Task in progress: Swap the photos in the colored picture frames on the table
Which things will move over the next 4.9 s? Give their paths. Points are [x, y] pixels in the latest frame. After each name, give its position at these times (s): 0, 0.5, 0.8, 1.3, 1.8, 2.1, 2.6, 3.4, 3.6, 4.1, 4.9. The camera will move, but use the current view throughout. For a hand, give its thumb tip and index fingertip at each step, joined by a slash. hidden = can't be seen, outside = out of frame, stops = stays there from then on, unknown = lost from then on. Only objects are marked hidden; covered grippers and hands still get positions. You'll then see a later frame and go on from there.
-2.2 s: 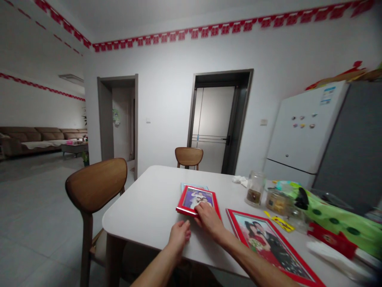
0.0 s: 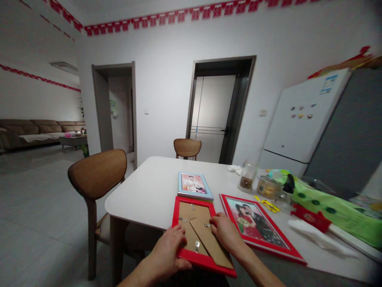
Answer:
brown backing board with stand: [198, 230] [194, 225] [194, 224] [196, 227] [193, 230] [193, 229] [194, 226] [157, 211] [151, 214] stops
purple wedding photo with cream backing card: hidden hidden hidden hidden hidden hidden hidden [197, 228] [197, 228] [200, 222] [172, 222]
left hand: [190, 274]/[187, 243] [190, 273]/[186, 240] [190, 272]/[187, 239] [191, 272]/[188, 238] [191, 274]/[186, 238] [193, 273]/[188, 237] [191, 273]/[186, 234] [148, 213]/[149, 206] [141, 215]/[139, 205] [198, 247]/[195, 220] [156, 223]/[155, 208]
right hand: [213, 223]/[209, 225] [203, 246]/[194, 240] [196, 246]/[192, 247] [182, 216]/[180, 218] [191, 211]/[188, 208] [196, 221]/[195, 214] [204, 231]/[200, 218] [209, 221]/[208, 214] [219, 233]/[218, 221] [219, 223]/[222, 210] [222, 226]/[221, 218]

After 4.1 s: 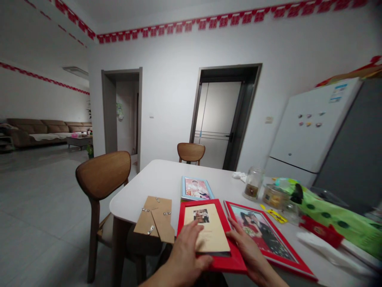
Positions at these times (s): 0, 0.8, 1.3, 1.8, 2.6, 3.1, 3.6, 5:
small red picture frame: [206, 232] [205, 237] [207, 239] [207, 239] [206, 242] [209, 259] [207, 240] [203, 235]
purple wedding photo with cream backing card: [205, 228] [177, 226] [182, 230] [185, 230] [186, 218] [202, 217] [212, 237] [201, 225]
left hand: [203, 254]/[200, 225] [161, 227]/[159, 212] [166, 245]/[164, 228] [167, 253]/[168, 226] [170, 229]/[179, 219] [200, 229]/[199, 221] [194, 282]/[194, 244] [144, 230]/[150, 219]
right hand: [224, 230]/[227, 217] [227, 234]/[226, 225] [227, 239]/[223, 234] [225, 237]/[224, 240] [222, 235]/[220, 229] [213, 215]/[210, 208] [218, 223]/[211, 219] [163, 233]/[166, 225]

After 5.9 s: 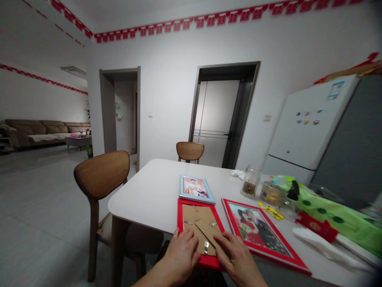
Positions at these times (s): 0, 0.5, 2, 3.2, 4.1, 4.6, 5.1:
small red picture frame: [202, 233] [200, 232] [201, 229] [198, 232] [196, 237] [200, 232] [238, 209]
brown backing board with stand: [201, 229] [200, 229] [200, 227] [199, 224] [194, 237] [200, 231] [222, 192]
left hand: [201, 255]/[202, 243] [192, 268]/[195, 249] [194, 263]/[192, 240] [192, 267]/[194, 244] [190, 282]/[189, 247] [199, 268]/[200, 240] [234, 225]/[216, 197]
right hand: [217, 248]/[213, 238] [213, 246]/[209, 238] [205, 259]/[198, 256] [186, 224]/[184, 229] [195, 209]/[196, 212] [223, 210]/[218, 210] [237, 220]/[231, 212]

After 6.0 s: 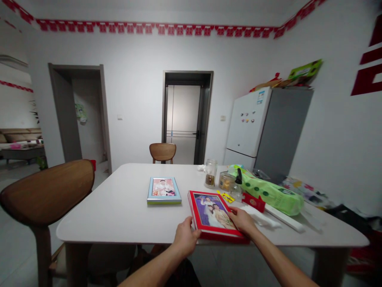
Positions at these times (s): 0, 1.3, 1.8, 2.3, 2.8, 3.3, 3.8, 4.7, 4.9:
light blue picture frame: [164, 189] [159, 199] [160, 234] [160, 234] [161, 234] [160, 235] [158, 234] stops
brown backing board with stand: hidden [133, 206] [149, 231] [149, 232] [152, 233] [150, 234] [147, 232] [149, 232] [148, 238]
pink wedding photo with cream backing card: [164, 187] [164, 198] hidden hidden hidden hidden hidden hidden hidden
left hand: [199, 232]/[196, 220] [158, 223]/[160, 211] [164, 269]/[170, 252] [160, 269]/[168, 257] [152, 277]/[154, 250] [148, 275]/[147, 257] [148, 276]/[147, 258] [149, 277]/[148, 258] [151, 279]/[149, 260]
right hand: [229, 211]/[226, 207] [166, 210]/[164, 202] [176, 222]/[172, 217] [175, 227]/[173, 224] [176, 232]/[173, 223] [173, 223]/[171, 221] [155, 252]/[152, 254] [147, 224]/[147, 226] [156, 214]/[157, 216]

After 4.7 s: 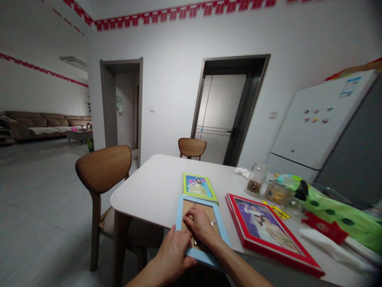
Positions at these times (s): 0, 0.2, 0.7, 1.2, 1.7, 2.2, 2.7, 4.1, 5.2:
brown backing board with stand: [201, 224] [199, 229] [201, 229] [204, 226] [176, 216] [159, 211] stops
pink wedding photo with cream backing card: hidden hidden hidden hidden [202, 221] [201, 224] [204, 224] hidden [175, 212]
left hand: [195, 265]/[193, 247] [197, 267]/[195, 249] [198, 267]/[195, 248] [196, 264]/[194, 235] [162, 216]/[163, 206] [148, 207]/[148, 199] [202, 273]/[198, 234] unknown
right hand: [187, 214]/[187, 216] [195, 207]/[195, 208] [200, 211]/[199, 204] [208, 228]/[204, 217] [200, 218]/[198, 211] [216, 231]/[209, 226] [223, 226]/[222, 210] [223, 232]/[221, 225] [220, 233]/[218, 223]

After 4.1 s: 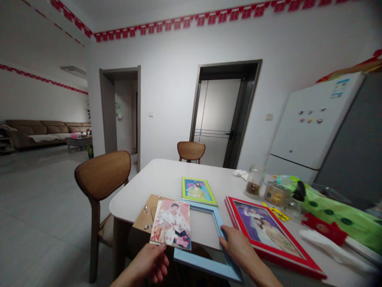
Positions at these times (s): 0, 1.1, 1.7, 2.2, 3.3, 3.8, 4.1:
light blue picture frame: [204, 236] [202, 235] [202, 246] [202, 237] stops
pink wedding photo with cream backing card: hidden [173, 217] [190, 210] [210, 233] [202, 230] stops
right hand: [222, 236]/[220, 229] [219, 237]/[217, 227] [205, 218]/[199, 213] [220, 221]/[222, 211] [209, 219]/[209, 212] [205, 226]/[205, 218] [205, 227]/[203, 214]

